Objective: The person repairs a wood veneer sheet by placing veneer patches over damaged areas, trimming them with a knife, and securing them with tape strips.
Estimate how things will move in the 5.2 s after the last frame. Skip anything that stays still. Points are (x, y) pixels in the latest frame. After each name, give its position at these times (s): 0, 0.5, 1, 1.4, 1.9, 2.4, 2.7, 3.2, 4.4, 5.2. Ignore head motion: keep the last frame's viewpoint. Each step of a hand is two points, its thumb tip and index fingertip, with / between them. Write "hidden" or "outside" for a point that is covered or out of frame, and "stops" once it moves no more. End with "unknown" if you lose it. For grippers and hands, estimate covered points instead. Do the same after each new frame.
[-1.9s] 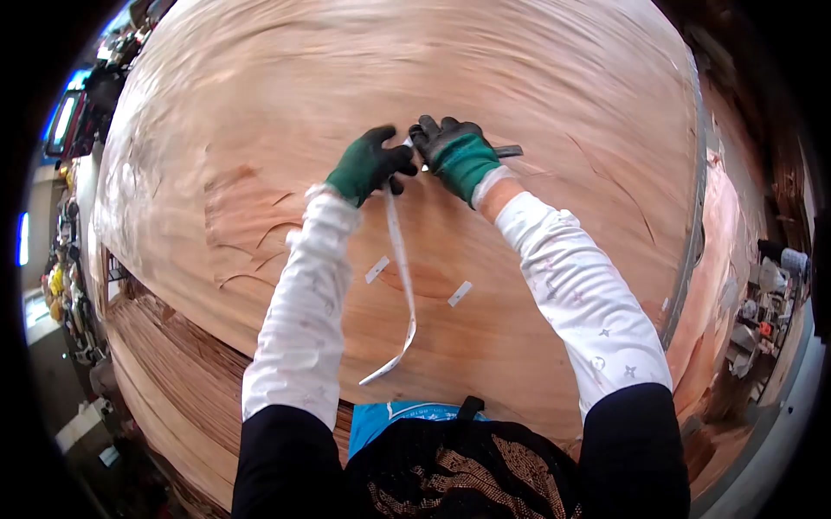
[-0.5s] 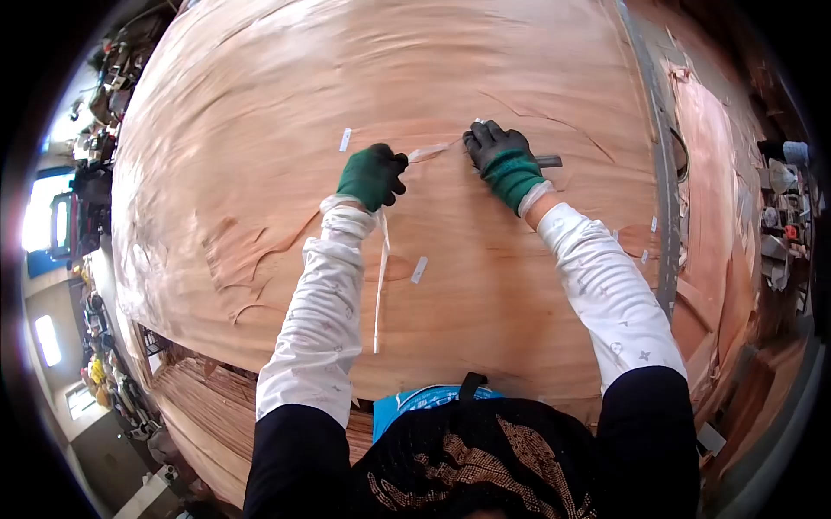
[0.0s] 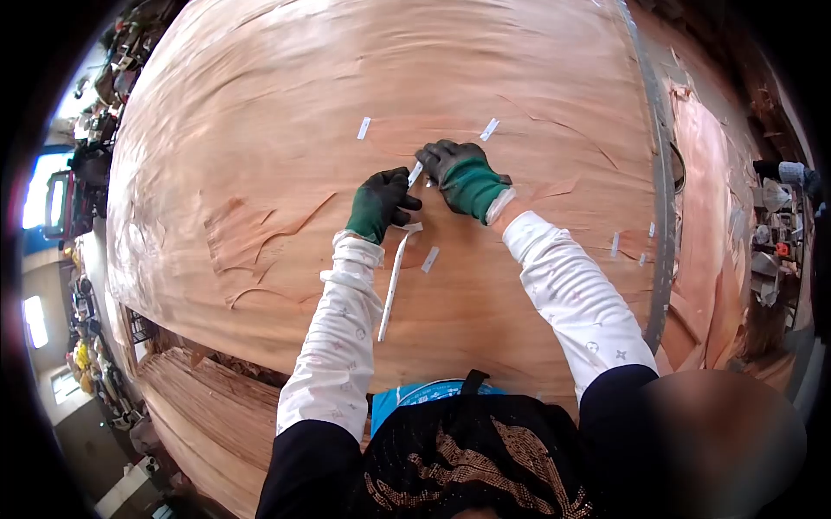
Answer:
white perforated tape strip: (393, 279) (349, 252) (348, 277) outside outside outside (465, 343) stops
metal knife: (522, 172) (490, 180) hidden hidden hidden hidden hidden hidden hidden hidden
reddish veneer scrap: (241, 235) (241, 235) (241, 235) (241, 235) (241, 235) (241, 235) (233, 225) (189, 221) (111, 209) (115, 205)
left hand: (405, 173)/(406, 175) (362, 164)/(366, 168) (326, 327)/(337, 284) outside outside outside (167, 486)/(151, 468) (171, 414)/(172, 411) (130, 358)/(134, 358) (97, 273)/(99, 269)
right hand: (437, 176)/(422, 151) (432, 178)/(426, 164) (597, 345)/(601, 313) (500, 404)/(486, 375) (464, 441)/(459, 418) (265, 360)/(252, 330) (246, 256)/(236, 229) (169, 224)/(173, 219) (98, 219)/(100, 216) (112, 262)/(112, 253)

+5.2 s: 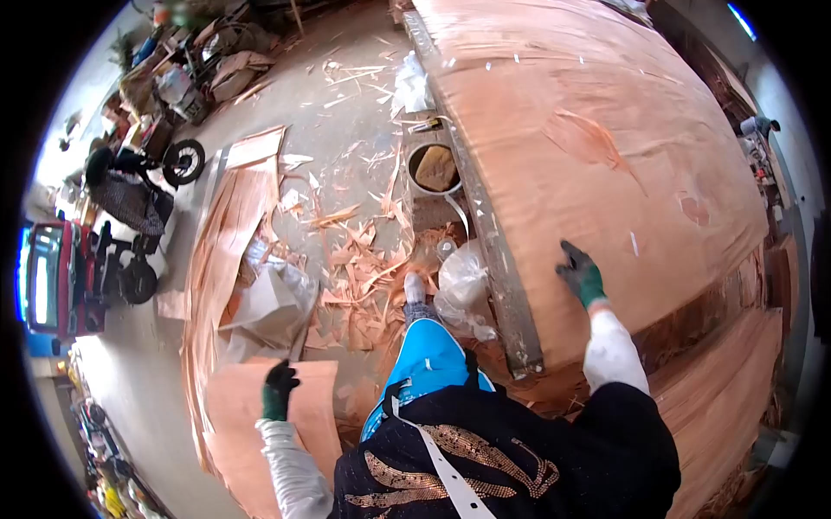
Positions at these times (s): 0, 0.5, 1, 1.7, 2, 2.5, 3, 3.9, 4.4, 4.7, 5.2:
white perforated tape strip: (449, 477) (449, 477) (449, 477) (449, 477) (449, 477) outside (415, 31) (411, 13) (413, 18) stops
metal knife: hidden hidden hidden hidden hidden hidden hidden (414, 14) (425, 13) (436, 22) (444, 19)
left hand: (285, 375)/(285, 364) (313, 207)/(312, 203) (444, 68)/(439, 55) (433, 57)/(438, 57) outside outside outside/(431, 16) (407, 20)/(428, 15) (415, 21)/(433, 27) (418, 11)/(426, 27) (426, 15)/(414, 31)
right hand: (560, 268)/(565, 242) (567, 288)/(571, 263) (484, 258)/(493, 249) (407, 180)/(416, 178) (419, 173)/(432, 173) (426, 72)/(436, 71) (417, 55)/(426, 59) (412, 17)/(423, 7) (422, 11)/(425, 15) (426, 21)/(433, 26) (430, 21)/(436, 23)

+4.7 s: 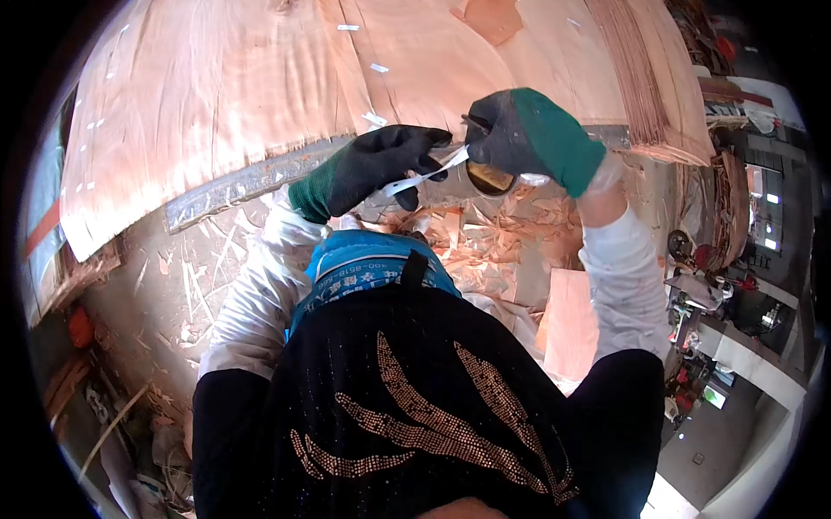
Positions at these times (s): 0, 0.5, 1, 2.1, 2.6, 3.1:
white perforated tape strip: (426, 174) (424, 168) (412, 158) (417, 175) (404, 154) (380, 145)
metal knife: (476, 125) (469, 107) hidden hidden hidden hidden
left hand: (418, 152)/(440, 143) (415, 138)/(446, 169) (404, 150)/(417, 159) (398, 166)/(400, 141) (390, 161)/(395, 161) (381, 145)/(387, 137)
right hand: (479, 143)/(488, 133) (469, 133)/(473, 125) (463, 126)/(453, 115) (473, 150)/(479, 150) (440, 139)/(442, 140) (428, 125)/(431, 123)

